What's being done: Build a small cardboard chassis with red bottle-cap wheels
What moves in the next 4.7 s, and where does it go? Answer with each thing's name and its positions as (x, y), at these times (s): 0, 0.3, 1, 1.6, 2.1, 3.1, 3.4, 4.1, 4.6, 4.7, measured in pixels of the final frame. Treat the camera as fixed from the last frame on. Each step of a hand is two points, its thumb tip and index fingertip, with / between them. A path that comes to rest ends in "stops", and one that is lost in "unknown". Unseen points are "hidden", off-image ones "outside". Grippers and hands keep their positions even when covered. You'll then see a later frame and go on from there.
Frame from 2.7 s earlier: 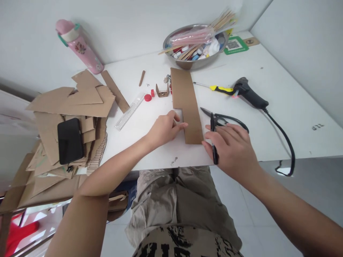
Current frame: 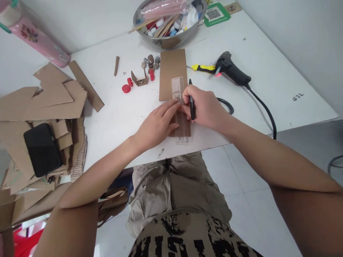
black marker pen: (192, 100) (193, 106) (203, 124) (204, 123) (222, 106) (212, 92) (212, 97) (211, 115) (213, 121) (212, 119)
left hand: (171, 123)/(180, 106) (176, 130)/(184, 105) (173, 130)/(182, 106) (176, 134)/(180, 109) stops
right hand: (170, 107)/(187, 103) (180, 111)/(192, 111) (191, 128)/(186, 131) (190, 128)/(185, 131) (203, 102)/(193, 107) (184, 96)/(185, 102) (185, 100)/(186, 106) (188, 121)/(186, 126) (188, 125)/(188, 133) (187, 126)/(188, 134)

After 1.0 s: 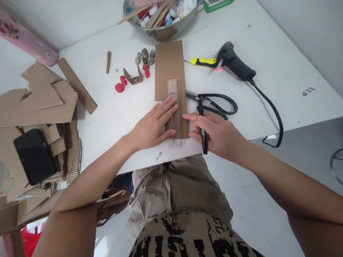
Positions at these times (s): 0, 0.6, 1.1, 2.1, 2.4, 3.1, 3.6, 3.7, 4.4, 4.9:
black marker pen: (203, 126) (203, 126) (223, 107) (211, 91) (211, 96) (210, 117) (213, 125) (212, 123) (212, 130) (251, 113)
left hand: (171, 131)/(180, 106) (174, 135)/(178, 108) (175, 136)/(178, 108) (175, 136)/(179, 109) (176, 136)/(179, 108) (175, 135)/(178, 108) (174, 134)/(179, 108) (174, 134)/(179, 108) (174, 132)/(178, 108) (176, 139)/(179, 120)
right hand: (190, 129)/(184, 133) (189, 130)/(183, 132) (202, 103)/(191, 107) (181, 95)/(183, 101) (183, 100)/(184, 105) (186, 122)/(184, 128) (186, 128)/(186, 135) (185, 129)/(186, 136) (185, 132)/(185, 139) (220, 99)/(210, 101)

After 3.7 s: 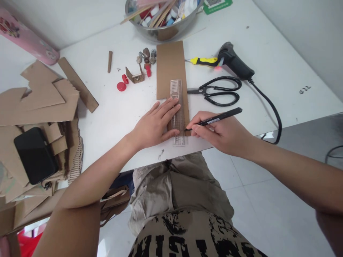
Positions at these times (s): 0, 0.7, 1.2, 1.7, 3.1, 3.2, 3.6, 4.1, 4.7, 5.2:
notched cardboard sheet: (172, 85) (172, 85) (172, 85) (172, 85) (179, 89) (166, 73) (64, 6) (62, 33) (71, 33) (67, 30)
black marker pen: (214, 119) (215, 127) (253, 108) (263, 67) (263, 78) stops
black scissors: (212, 91) (212, 91) (212, 91) (212, 91) (217, 116) (221, 109) (162, 58) (166, 86) (165, 95) (166, 95)
clear plastic ruler: (177, 112) (176, 113) (171, 114) (145, 118) (88, 130) stops
left hand: (175, 132)/(180, 106) (175, 130)/(179, 106) (177, 137)/(180, 119) (138, 137)/(150, 127) (195, 131)/(178, 137) (192, 125)/(173, 130) (118, 52)/(114, 61) (102, 57)/(107, 74) (113, 58)/(117, 71) (111, 55)/(117, 70)
right hand: (188, 126)/(188, 134) (187, 129)/(188, 137) (222, 96)/(212, 99) (258, 72)/(241, 71) (188, 135)/(207, 132) (198, 123)/(206, 125) (160, 46)/(155, 85) (161, 88)/(165, 105) (151, 99)/(159, 108) (156, 96)/(158, 109)

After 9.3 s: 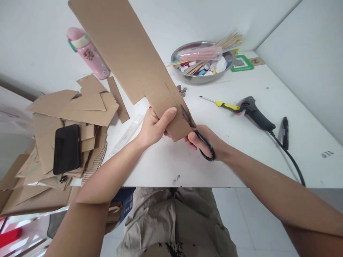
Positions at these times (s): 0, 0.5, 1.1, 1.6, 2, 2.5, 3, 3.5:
notched cardboard sheet: (135, 66) (139, 69) (143, 73) (148, 72) (148, 73) (151, 72) (154, 79) (155, 80)
right hand: (189, 134)/(190, 145) (185, 134)/(197, 147) (189, 130)/(192, 147) (192, 130)/(191, 153) (187, 131)/(193, 155) (189, 130)/(194, 153) (190, 130)/(170, 145) (191, 131)/(176, 141)

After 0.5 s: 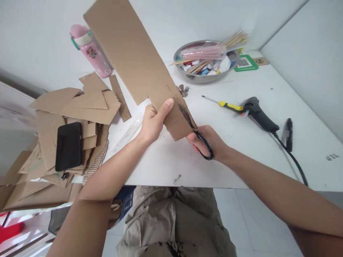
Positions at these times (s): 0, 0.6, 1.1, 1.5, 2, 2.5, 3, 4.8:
notched cardboard sheet: (142, 67) (146, 71) (151, 70) (151, 71) (154, 71) (157, 77) (158, 79) (154, 88)
black scissors: (195, 131) (196, 133) (199, 134) (198, 133) (201, 132) (201, 133) (201, 134) (206, 122)
right hand: (187, 133)/(199, 147) (192, 130)/(193, 147) (195, 129)/(192, 153) (190, 130)/(195, 155) (191, 130)/(195, 153) (193, 130)/(171, 145) (194, 131)/(177, 140) (213, 119)/(201, 137)

